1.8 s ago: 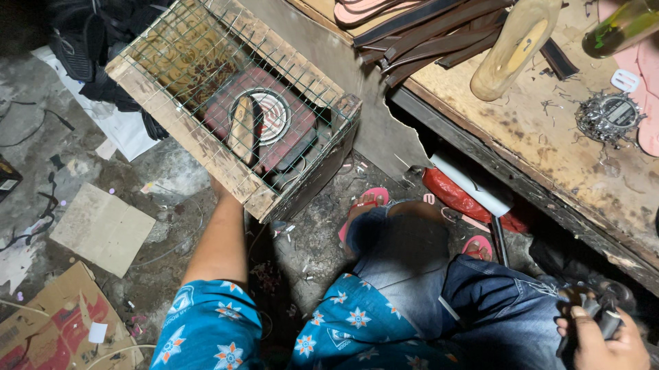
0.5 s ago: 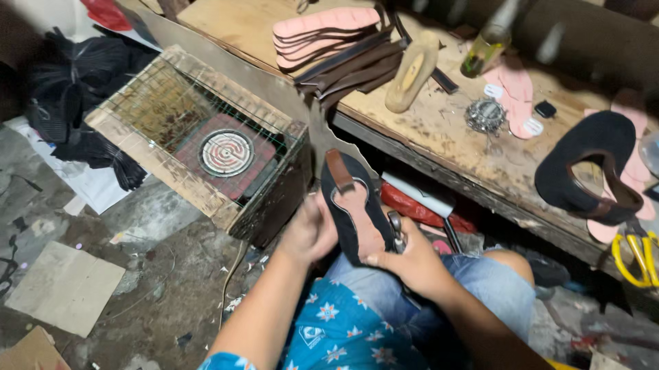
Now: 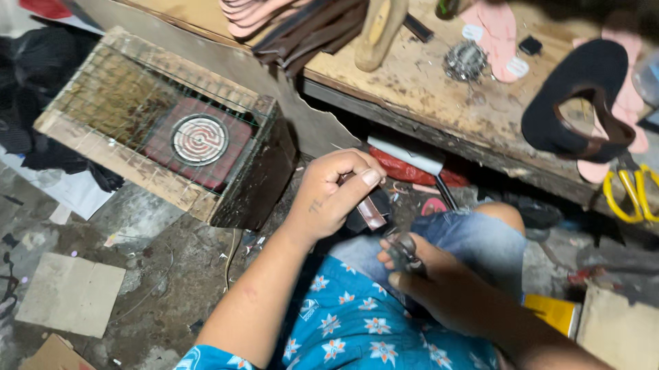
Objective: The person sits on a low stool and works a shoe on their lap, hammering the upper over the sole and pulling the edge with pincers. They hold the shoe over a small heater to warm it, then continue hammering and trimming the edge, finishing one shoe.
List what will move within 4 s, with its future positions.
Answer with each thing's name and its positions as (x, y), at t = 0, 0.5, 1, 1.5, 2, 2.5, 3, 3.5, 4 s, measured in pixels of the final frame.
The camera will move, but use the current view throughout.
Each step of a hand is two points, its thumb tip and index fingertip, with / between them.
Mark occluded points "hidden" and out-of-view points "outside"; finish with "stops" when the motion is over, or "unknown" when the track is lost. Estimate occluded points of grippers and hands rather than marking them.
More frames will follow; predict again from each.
black shoe on a last with pink insole: (362, 209) (397, 225) (357, 182) (387, 177) (379, 182) (378, 178) (379, 186) (359, 192) (370, 200)
metal pincers with grey handles: (405, 257) (423, 260) (387, 195) (416, 188) (418, 189) (411, 156) (413, 179) (392, 227) (404, 240)
left hand: (370, 177)/(369, 183) (399, 198)/(388, 205) (354, 139)/(354, 154) (381, 128)/(372, 149) (387, 133)/(376, 150) (379, 107)/(371, 130) (387, 123)/(377, 142) (352, 142)/(351, 157) (371, 170)/(365, 180)
right hand: (399, 277)/(389, 260) (418, 289)/(427, 274) (363, 199)/(383, 184) (410, 209)/(425, 189) (388, 204)/(422, 179) (420, 170)/(424, 144) (406, 182)/(425, 165) (393, 238)/(377, 231) (383, 252)/(383, 245)

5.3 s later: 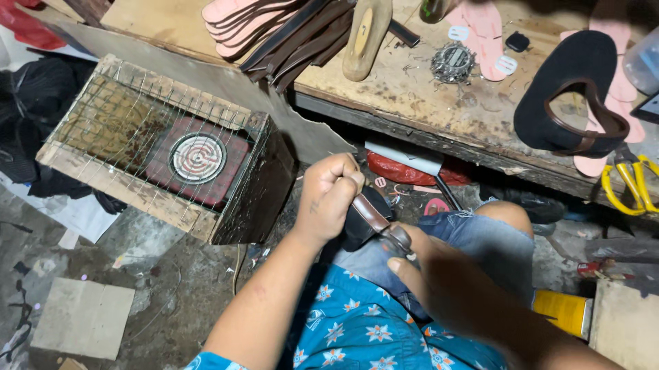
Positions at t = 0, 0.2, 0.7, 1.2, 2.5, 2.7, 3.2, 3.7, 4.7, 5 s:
black shoe on a last with pink insole: (362, 214) (372, 214) (377, 220) (338, 205) (346, 223) (347, 221) (345, 223) (350, 220) (343, 226) (349, 224)
metal pincers with grey handles: (399, 244) (408, 249) (406, 251) (348, 213) (375, 232) (371, 226) (365, 223) (370, 215) (356, 226) (359, 229)
left hand: (355, 179)/(349, 189) (365, 182)/(356, 193) (370, 184)/(356, 198) (324, 195)/(331, 170) (349, 232)/(362, 198) (348, 231)/(363, 198) (345, 222)/(357, 190) (353, 217)/(360, 181) (345, 217)/(347, 191) (346, 224)/(349, 198)
right hand: (397, 266)/(394, 234) (403, 272)/(403, 232) (405, 273)/(414, 255) (355, 234)/(365, 219) (378, 260)/(384, 241) (380, 253)/(387, 236) (377, 239)/(383, 223) (387, 234)/(386, 211) (372, 236)/(374, 225) (370, 240)/(376, 231)

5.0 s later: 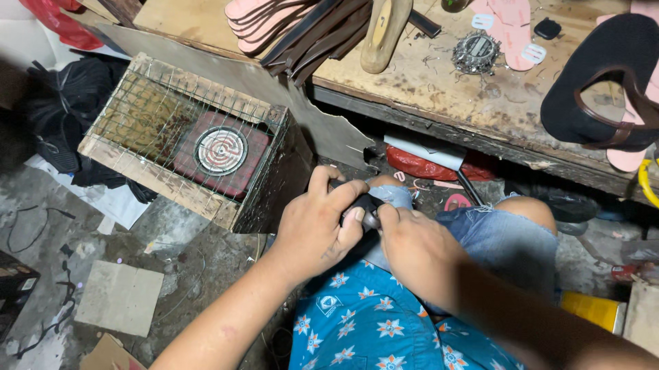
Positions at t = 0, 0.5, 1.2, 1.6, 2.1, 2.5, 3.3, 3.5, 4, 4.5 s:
black shoe on a last with pink insole: (360, 214) (351, 220) (348, 210) (350, 214) (339, 214) (341, 213) (337, 214) (330, 216) (434, 225) (441, 226)
metal pincers with grey handles: (372, 220) (363, 221) (361, 226) (357, 233) (353, 251) (365, 266) (328, 246) (341, 261) (389, 287) (389, 287)
left hand: (358, 214)/(362, 188) (351, 211)/(353, 190) (344, 213)/(344, 193) (336, 222)/(339, 200) (323, 220)/(323, 200) (328, 221)/(327, 199) (321, 213)/(308, 198) (309, 218)/(297, 195) (390, 214)/(390, 203) (408, 225)/(396, 206)
right hand: (383, 230)/(389, 222) (375, 226)/(381, 218) (362, 243)/(374, 231) (352, 252)/(366, 237) (342, 260)/(337, 249) (346, 253)/(338, 251) (332, 265)/(335, 248) (354, 282)/(351, 262) (442, 309)/(441, 291) outside/(528, 350)

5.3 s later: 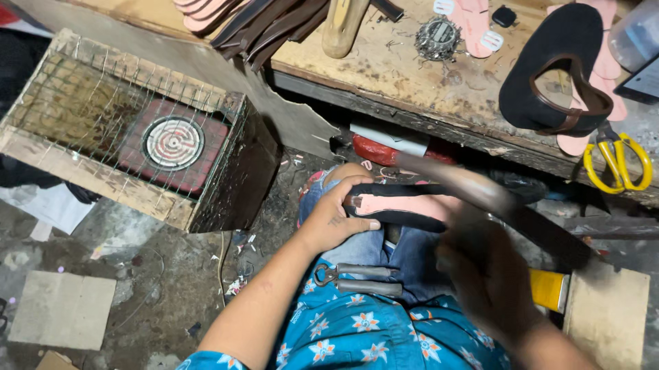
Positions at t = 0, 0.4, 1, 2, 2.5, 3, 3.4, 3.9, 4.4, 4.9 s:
black shoe on a last with pink insole: (407, 207) (413, 205) (414, 219) (415, 226) (432, 236) (440, 235) (440, 233) (444, 233) (440, 233) (431, 237)
metal pincers with grey handles: (358, 279) (358, 279) (358, 279) (473, 263) (486, 268) (485, 215) (476, 218) (476, 220) (471, 222) (502, 222)
cobbler's hammer with wooden handle: (479, 221) (452, 242) (474, 308) (503, 305) stops
left hand: (376, 229)/(372, 185) (377, 228)/(372, 184) (367, 238)/(381, 201) (430, 198)/(437, 165) (453, 226)/(468, 189) (462, 213)/(473, 182) (462, 214)/(465, 180) (468, 212)/(476, 185) (468, 212)/(478, 195) (456, 202)/(468, 190)
right hand: (428, 246)/(441, 232) (409, 246)/(415, 239) (477, 328)/(485, 309) (467, 252)/(455, 251) (482, 253)/(457, 258) (493, 238)/(492, 226) (486, 236)/(488, 226) (485, 237)/(487, 229) (478, 244)/(483, 238) (492, 224)/(489, 228)

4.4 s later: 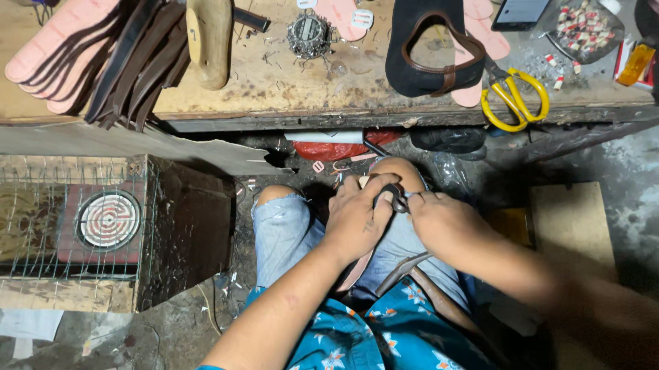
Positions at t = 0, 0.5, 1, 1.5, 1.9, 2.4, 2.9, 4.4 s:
black shoe on a last with pink insole: (371, 228) (364, 236) (365, 228) (365, 238) (365, 238) (363, 236) (364, 235) (354, 233)
metal pincers with grey handles: (403, 202) (421, 199) (416, 241) (415, 210) (407, 206) (401, 203) (409, 203) (328, 311)
left hand: (389, 199)/(394, 178) (375, 193)/(383, 176) (385, 208)/(391, 184) (382, 204)/(390, 183) (381, 202)/(390, 183) (379, 200)/(386, 180) (390, 208)/(390, 182) (371, 239)/(351, 176)
right hand: (418, 221)/(422, 213) (414, 203)/(416, 207) (407, 221)/(394, 234) (426, 224)/(418, 206) (416, 223)/(410, 206) (411, 214)/(413, 201) (416, 217)/(410, 195) (341, 335)/(328, 305)

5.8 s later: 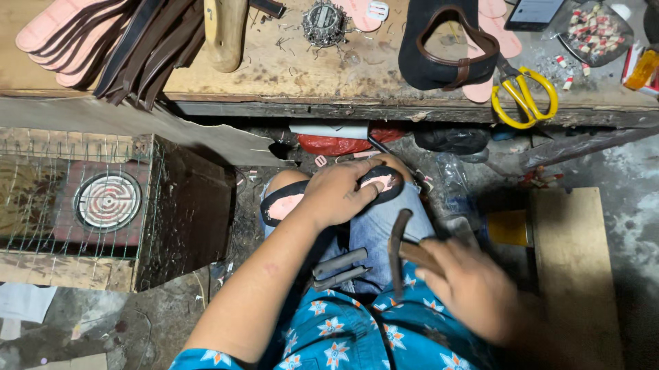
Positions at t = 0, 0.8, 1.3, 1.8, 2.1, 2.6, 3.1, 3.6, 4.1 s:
cobbler's hammer with wooden handle: (420, 257) (420, 270) (420, 270) (420, 270) (420, 270) (420, 270) (455, 226) (455, 189) (454, 213)
left hand: (379, 190)/(379, 162) (381, 196)/(381, 169) (381, 193)/(377, 167) (378, 201)/(377, 171) (378, 198)/(376, 170) (373, 200)/(381, 173) (386, 199)/(383, 183) (390, 194)/(385, 185) (394, 189)/(386, 181)
right hand: (420, 277)/(426, 245) (395, 196)/(398, 190) (395, 194)/(395, 184) (396, 197)/(397, 191) (398, 193)/(397, 189) (403, 205)/(408, 187) (452, 251)/(447, 240) (446, 190)/(448, 185) (446, 189)/(438, 189)

